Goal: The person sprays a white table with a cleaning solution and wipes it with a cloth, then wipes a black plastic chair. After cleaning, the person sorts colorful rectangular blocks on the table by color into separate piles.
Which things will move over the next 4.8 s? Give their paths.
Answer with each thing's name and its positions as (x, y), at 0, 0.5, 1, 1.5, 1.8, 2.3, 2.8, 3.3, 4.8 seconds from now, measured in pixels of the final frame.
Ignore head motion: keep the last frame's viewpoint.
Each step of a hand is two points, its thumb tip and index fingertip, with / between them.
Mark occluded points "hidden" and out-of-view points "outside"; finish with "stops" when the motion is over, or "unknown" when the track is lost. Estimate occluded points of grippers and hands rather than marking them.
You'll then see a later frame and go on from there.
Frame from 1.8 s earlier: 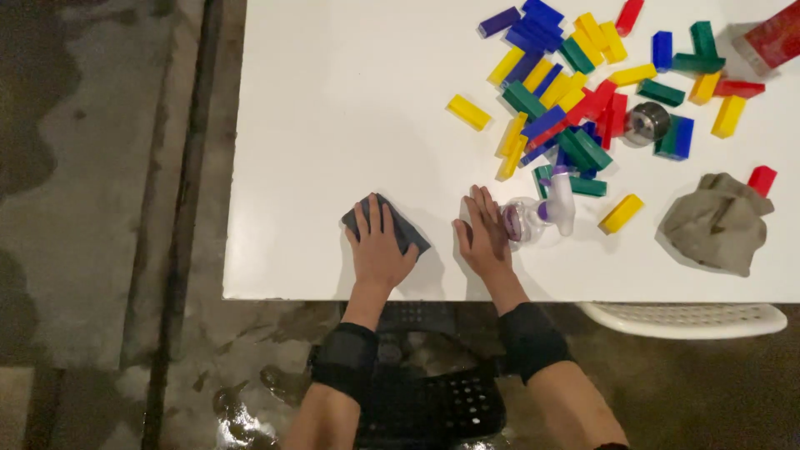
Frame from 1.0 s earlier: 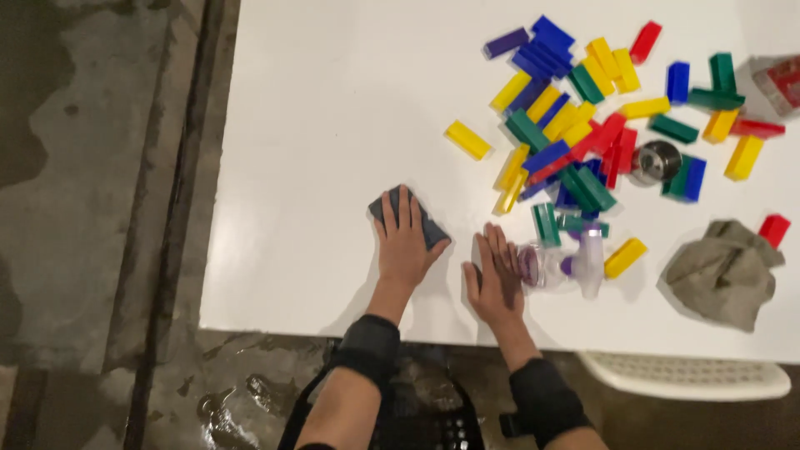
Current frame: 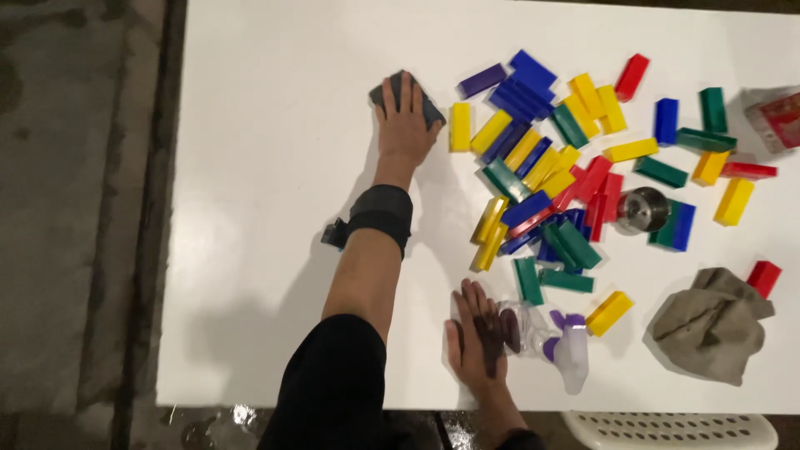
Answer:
blue-gray cloth: (406, 99) (390, 262) (383, 360) (390, 197) (396, 103) (396, 110) (387, 290) (398, 417) outside
clear spray bottle with purple nozzle: (532, 334) (532, 334) (532, 334) (532, 334) (532, 334) (532, 334) (532, 334) (532, 334) outside
black perforated plastic chair: (412, 431) (412, 431) (412, 431) (412, 431) (412, 431) (412, 431) (412, 431) (412, 431) (338, 443)
left hand: (440, 125)/(415, 83) (424, 287)/(398, 245) (421, 385)/(397, 341) (427, 215)/(397, 177) (434, 120)/(402, 84) (432, 133)/(407, 93) (420, 316)/(400, 275) (408, 432)/(395, 402) outside
right hand: (450, 320)/(457, 291) (454, 314)/(454, 287) (450, 319)/(455, 290) (445, 319)/(457, 288) (446, 322)/(460, 293) (445, 321)/(460, 291) (449, 326)/(461, 296) (523, 377)/(521, 381) outside

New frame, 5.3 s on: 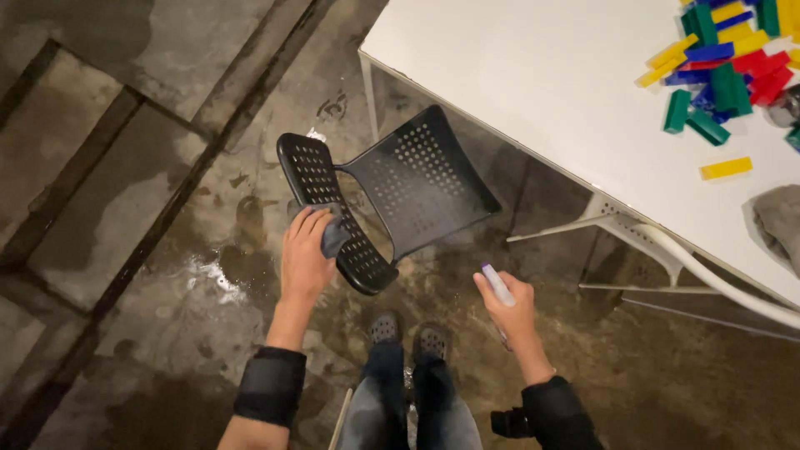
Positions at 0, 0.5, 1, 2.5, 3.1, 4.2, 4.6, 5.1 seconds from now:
blue-gray cloth: (328, 230) (292, 269) (299, 272) (338, 220) (373, 241) (296, 155) (294, 164) (351, 249)
clear spray bottle with purple nozzle: (504, 309) (465, 305) (466, 262) (636, 142) stops
black perforated plastic chair: (390, 198) (382, 186) (382, 186) (382, 186) (382, 186) (370, 174) (367, 172) (368, 182)
left hand: (332, 254)/(329, 216) (300, 281)/(281, 253) (311, 283)/(288, 256) (345, 228)/(325, 208) (352, 232)/(357, 221) (282, 175)/(270, 168) (274, 178)/(267, 170) (274, 183)/(265, 174)
right hand: (478, 276)/(487, 281) (440, 283)/(448, 291) (455, 237)/(452, 238) (598, 174)/(664, 155) (389, 241)/(397, 228) (297, 169)/(297, 163) (287, 160)/(286, 134) (348, 251)/(344, 223)

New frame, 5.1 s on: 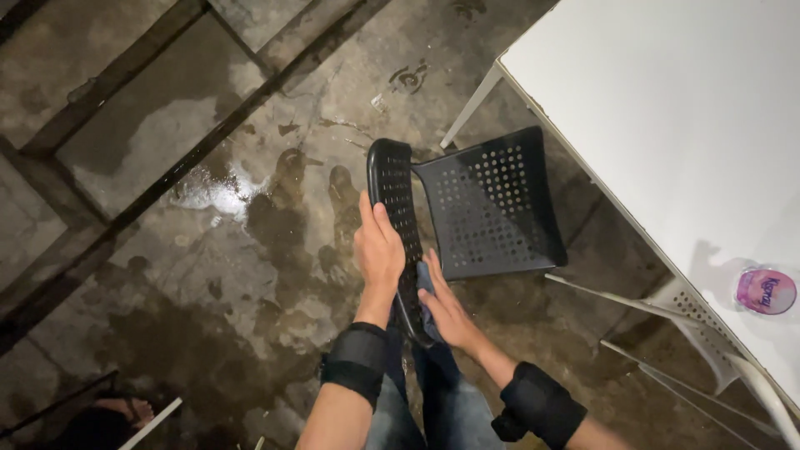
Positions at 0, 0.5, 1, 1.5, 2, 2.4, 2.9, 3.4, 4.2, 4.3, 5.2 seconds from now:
blue-gray cloth: (426, 294) (397, 165) (397, 176) (450, 288) (463, 319) (439, 233) (477, 321) (462, 307) (422, 160) (414, 164) (443, 293)
black perforated plastic chair: (459, 219) (459, 211) (470, 216) (479, 221) (486, 234) (493, 239) (493, 238) (495, 237) (493, 223) (491, 223) (484, 230)
left hand: (379, 206)/(367, 187) (377, 199)/(364, 184) (393, 200)/(389, 176) (429, 211)/(411, 197) (434, 218)/(405, 185) (437, 217)/(409, 192) (437, 214)/(412, 188) (434, 212)/(413, 184) (422, 198)/(400, 175) (420, 197)/(394, 176) (440, 229)/(403, 184)
right hand: (424, 295)/(426, 260) (399, 154)/(405, 130) (396, 188)/(397, 150) (446, 302)/(454, 264) (466, 319)/(465, 292) (443, 246)/(451, 221) (481, 328)/(478, 294) (458, 319)/(463, 288) (422, 163)/(422, 139) (415, 169)/(410, 144) (441, 328)/(434, 298)

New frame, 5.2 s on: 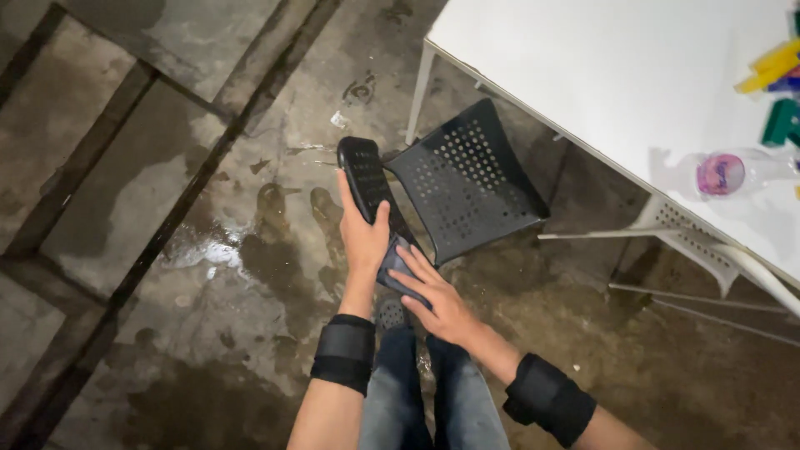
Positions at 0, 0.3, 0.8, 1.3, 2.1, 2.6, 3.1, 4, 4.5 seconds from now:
blue-gray cloth: (399, 265) (423, 273) (488, 258) (476, 226) (436, 178) (429, 142) (444, 205) (410, 181) (452, 213)
black perforated plastic chair: (444, 198) (442, 197) (395, 195) (351, 221) stops
left hand: (384, 205)/(335, 171) (385, 217)/(336, 175) (314, 188)/(273, 141) (416, 231)/(397, 203) (376, 224)/(344, 209) (371, 220)/(356, 206) (374, 217)/(353, 200) (377, 224)/(356, 203) (380, 222)/(360, 202)
right hand: (404, 299)/(391, 273) (430, 300)/(421, 273) (491, 269)/(492, 252) (476, 236)/(478, 217) (426, 199)/(435, 172) (416, 164)/(425, 135) (426, 219)/(436, 195) (401, 201)/(396, 174) (427, 224)/(447, 198)

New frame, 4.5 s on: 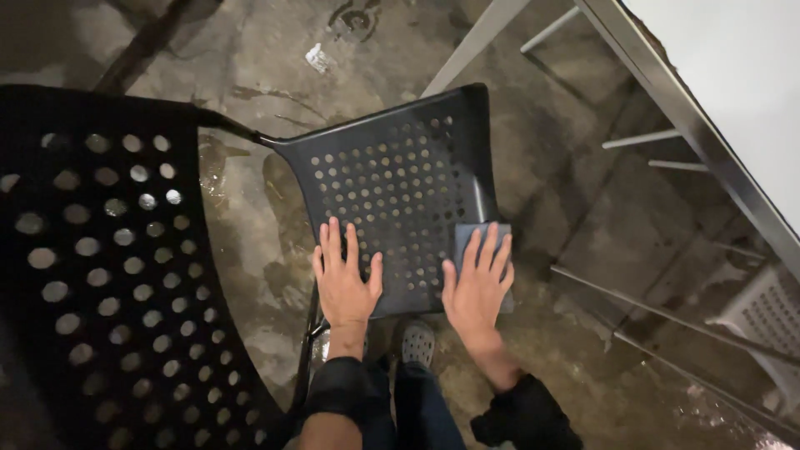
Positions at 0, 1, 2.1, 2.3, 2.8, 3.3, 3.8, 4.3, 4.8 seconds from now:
blue-gray cloth: (482, 254) (468, 279) (429, 278) (451, 315) (455, 335) (381, 304) (382, 261) (357, 175) (384, 305)
left hand: (380, 258)/(353, 229) (378, 264)/(355, 237) (364, 274)/(350, 250) (364, 280)/(351, 256) (453, 355)/(435, 318) (402, 340)/(373, 322) (405, 285)/(385, 256) (375, 211)/(357, 174) (419, 328)/(378, 301)
right hand: (446, 263)/(479, 231) (441, 305)/(448, 269) (416, 307)/(405, 274) (440, 346)/(425, 313) (478, 333)/(468, 312) (490, 287)/(499, 265) (462, 280)/(488, 236) (464, 275)/(492, 234) (464, 273)/(493, 231)

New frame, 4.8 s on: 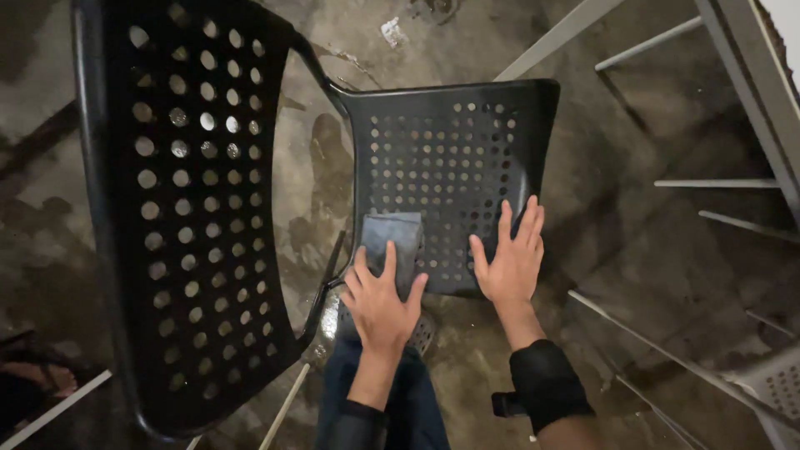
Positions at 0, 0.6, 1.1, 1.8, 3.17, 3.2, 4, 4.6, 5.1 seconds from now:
blue-gray cloth: (392, 247) (385, 208) (389, 127) (430, 247) (429, 260) (429, 258) (407, 167) (395, 237) (377, 144)
left hand: (421, 276)/(388, 243) (415, 226)/(388, 193) (423, 149)/(392, 107) (456, 270)/(438, 232) (458, 283)/(441, 243) (458, 281)/(441, 242) (442, 193)/(421, 152) (429, 255)/(402, 222) (413, 161)/(381, 126)
right hand: (473, 236)/(507, 201) (474, 242)/(508, 205) (476, 241)/(510, 206) (484, 235)/(513, 203) (482, 236)/(505, 203) (482, 237)/(505, 204) (486, 245)/(509, 213) (491, 245)/(517, 214) (492, 246)/(518, 215)

